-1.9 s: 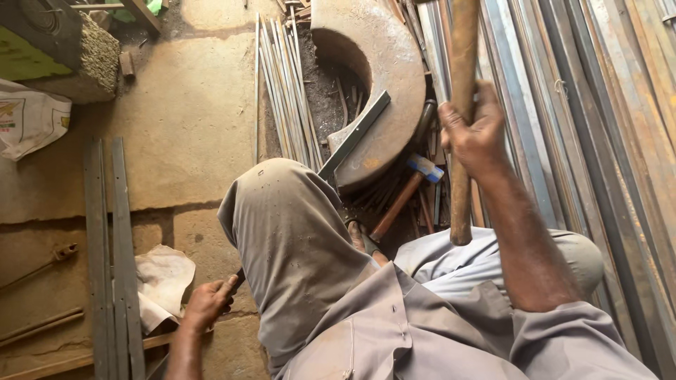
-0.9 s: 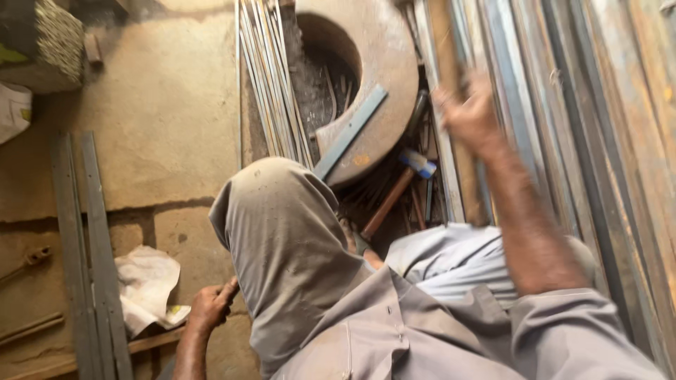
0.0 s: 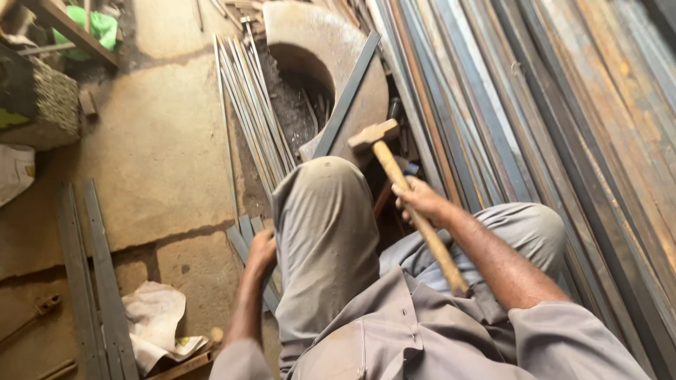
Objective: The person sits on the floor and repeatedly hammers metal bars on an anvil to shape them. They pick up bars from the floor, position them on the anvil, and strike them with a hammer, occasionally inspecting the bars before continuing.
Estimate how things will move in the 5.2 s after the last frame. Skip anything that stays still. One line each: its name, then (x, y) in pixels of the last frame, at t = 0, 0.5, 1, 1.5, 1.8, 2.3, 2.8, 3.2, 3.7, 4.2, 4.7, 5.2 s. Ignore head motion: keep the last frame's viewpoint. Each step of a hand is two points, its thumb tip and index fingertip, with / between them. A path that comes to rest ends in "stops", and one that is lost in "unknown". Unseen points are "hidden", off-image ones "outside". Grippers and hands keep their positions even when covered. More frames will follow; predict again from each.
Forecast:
wooden-handled sledgehammer: (407, 195) (405, 198) (398, 200) (403, 196) (405, 205) (405, 205) (405, 196) (413, 196) (412, 185) outside (433, 47) (372, 128)
long flat steel bar with holes: (320, 153) (316, 154) (343, 80) (353, 77) (413, 55) (436, 25) (342, 104) (335, 126) (349, 113) (350, 121) (337, 134) (326, 143)
left hand: (289, 227)/(284, 231) (266, 286)/(265, 290) (288, 194)/(277, 197) (320, 161)/(313, 166) (413, 99)/(423, 112) (435, 49)/(460, 57) (313, 173)/(315, 187) (289, 206)/(285, 219) (287, 207)/(279, 218) (285, 207)/(276, 182) (272, 223)/(265, 196) (281, 206)/(276, 183)
right hand: (393, 189)/(396, 191) (394, 203)/(388, 195) (396, 195)/(389, 207) (407, 197)/(415, 178) (412, 204)/(420, 185) (427, 136)/(464, 133) (407, 208)/(416, 198) (400, 178)/(397, 179) (396, 181)/(399, 180) (424, 44)/(427, 18) (424, 77)/(430, 64) (369, 144)/(371, 129)

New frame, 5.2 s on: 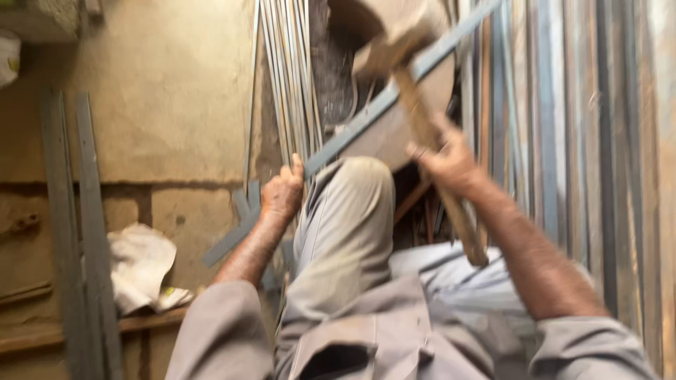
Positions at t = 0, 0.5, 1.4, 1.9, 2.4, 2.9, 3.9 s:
wooden-handled sledgehammer: (425, 132) (444, 108) (433, 125) (444, 108) (426, 205) (414, 200) (450, 248)
long flat steel bar with holes: (359, 122) (345, 141) (327, 150) (315, 163) (362, 113) (363, 99) (544, 100)
left hand: (294, 177)/(295, 152) (299, 172)/(300, 149) (273, 199)/(273, 171) (261, 207)/(264, 179) (306, 174)/(306, 146) (265, 220)/(249, 215) (520, 132)/(520, 170)
right hand: (414, 146)/(421, 129) (432, 126)/(432, 122) (414, 141)/(426, 121) (434, 122)/(440, 90) (411, 201)/(413, 196) (403, 193)/(402, 194) (488, 224)/(513, 212)

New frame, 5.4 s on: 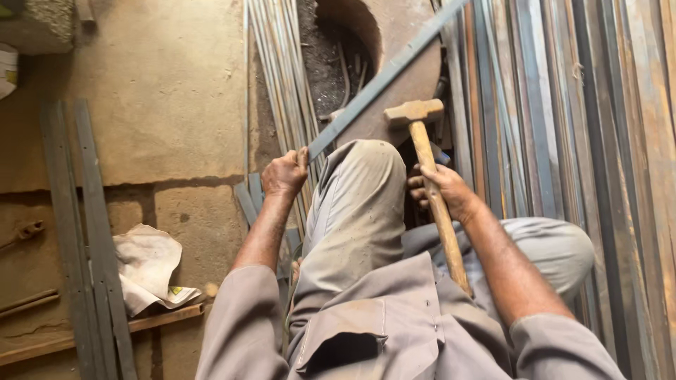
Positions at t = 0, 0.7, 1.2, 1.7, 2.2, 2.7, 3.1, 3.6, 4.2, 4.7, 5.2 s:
wooden-handled sledgehammer: (433, 185) outside (499, 32) (427, 93) (417, 131) (421, 183) (419, 181) (469, 209) stops
long flat steel bar with holes: (375, 88) (399, 76) (380, 88) (369, 92) (356, 105) (387, 64) (387, 54) (540, 72) (561, 68) (571, 62) (516, 75)
left hand: (307, 147)/(299, 160) (300, 159)/(294, 160) (279, 169)/(279, 169) (270, 177)/(269, 178) (265, 182)/(264, 183) (295, 167)/(283, 182) (312, 136)/(300, 148) (523, 100)/(530, 136) (525, 76)/(552, 115) (530, 64)/(547, 85) (502, 27)/(527, 69)
right hand: (420, 168)/(415, 167) (479, 61)/(483, 52) (470, 80)/(489, 56) (416, 111)/(428, 94) (403, 141)/(414, 115) (404, 180)/(404, 177) (401, 177)/(415, 159) (495, 191)/(510, 176) (527, 161)/(546, 158) (534, 155)/(543, 153) (477, 191)/(483, 178)

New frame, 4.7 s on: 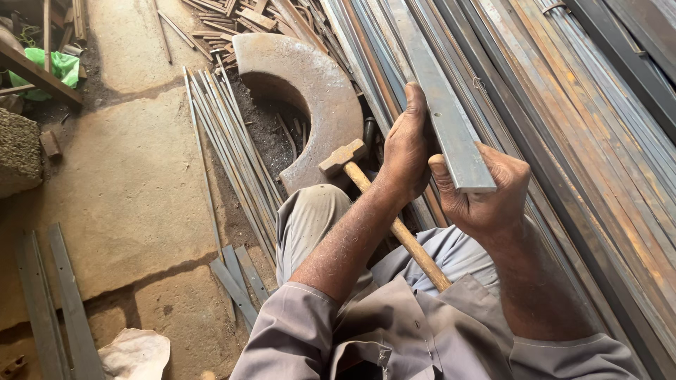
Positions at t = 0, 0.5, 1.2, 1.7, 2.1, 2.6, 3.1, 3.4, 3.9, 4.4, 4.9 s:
wooden-handled sledgehammer: (393, 220) (393, 220) (384, 207) (375, 154) (365, 143) (378, 60) (380, 198) (375, 217) (373, 217) (382, 230) (382, 230)
long flat steel bar with holes: (435, 84) (405, 104) (294, 193) (290, 207) (291, 208) (288, 215) (293, 199) (327, 128) (330, 108) (374, 125) (435, 113)
left hand: (410, 93)/(440, 103) (385, 72)/(422, 96) (221, 319)/(226, 342) (213, 333)/(213, 363) (217, 340)/(222, 360) (221, 359)/outside (237, 321)/(233, 344) (280, 233)/(270, 225) (279, 222)/(263, 228) (362, 178)/(370, 180) (420, 108)/(450, 123)
right hand: (429, 161)/(440, 158) (403, 204)/(406, 191) (384, 204)/(382, 204) (375, 167)/(375, 161) (363, 144)/(368, 139) (370, 92)/(383, 78) (368, 203)/(375, 194) (372, 200)/(371, 211) (369, 200)/(369, 212) (382, 256)/(391, 226) (437, 181)/(457, 180)

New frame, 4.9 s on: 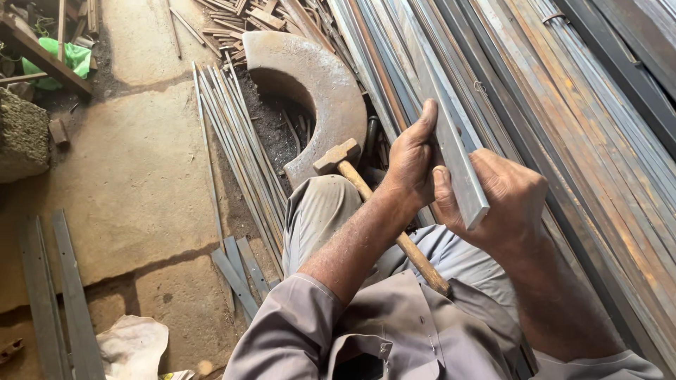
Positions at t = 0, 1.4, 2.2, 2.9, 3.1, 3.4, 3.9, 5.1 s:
wooden-handled sledgehammer: (382, 211) (382, 211) (355, 115) (388, 191) (385, 196) (394, 198) (384, 193) (384, 193)
long flat steel bar with holes: (438, 106) (331, 125) (316, 150) (319, 147) (318, 145) (314, 140) (287, 212) (90, 225)
left hand: (423, 102)/(452, 118) (308, 179)/(310, 197) (282, 214)/(282, 233) (271, 241)/(274, 259) (287, 224)/(272, 224) (269, 246)/(246, 251) (257, 292)/(233, 302) unknown
right hand: (439, 168)/(458, 168) (404, 216)/(414, 211) (374, 144)/(375, 129) (385, 198)/(387, 194) (379, 201)/(380, 201) (349, 165)/(358, 152) (318, 135)/(315, 140) (117, 218)/(116, 214)

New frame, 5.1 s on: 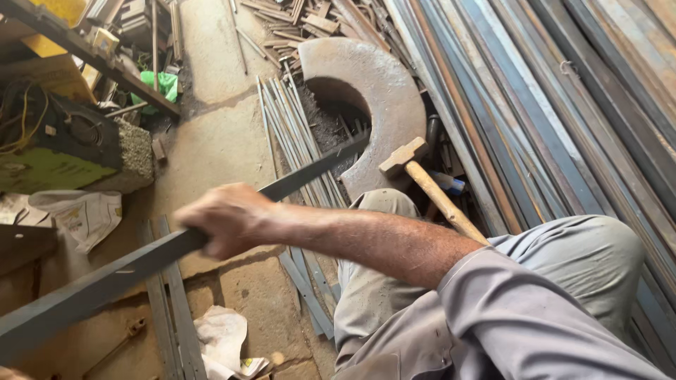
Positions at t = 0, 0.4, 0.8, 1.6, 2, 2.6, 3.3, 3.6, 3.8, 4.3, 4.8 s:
wooden-handled sledgehammer: (438, 197) (438, 197) (438, 197) (438, 197) (438, 197) (438, 197) (438, 197) (456, 214) (457, 216) (453, 219) (457, 54)
long flat steel bar with holes: (180, 243) (322, 228) (345, 217) (365, 115) (377, 104) (462, 103) (399, 97) (347, 199) (344, 226) (331, 242) (331, 249)
right hand: (199, 236)/(198, 232) (328, 217)/(324, 212) (339, 229)/(337, 225) (375, 259)/(368, 245) (392, 253)/(389, 231) (470, 185)/(494, 175) (407, 249)/(408, 241) (456, 226)/(459, 214) (454, 209)/(457, 196) (436, 205)/(439, 205) (440, 94)/(448, 79)

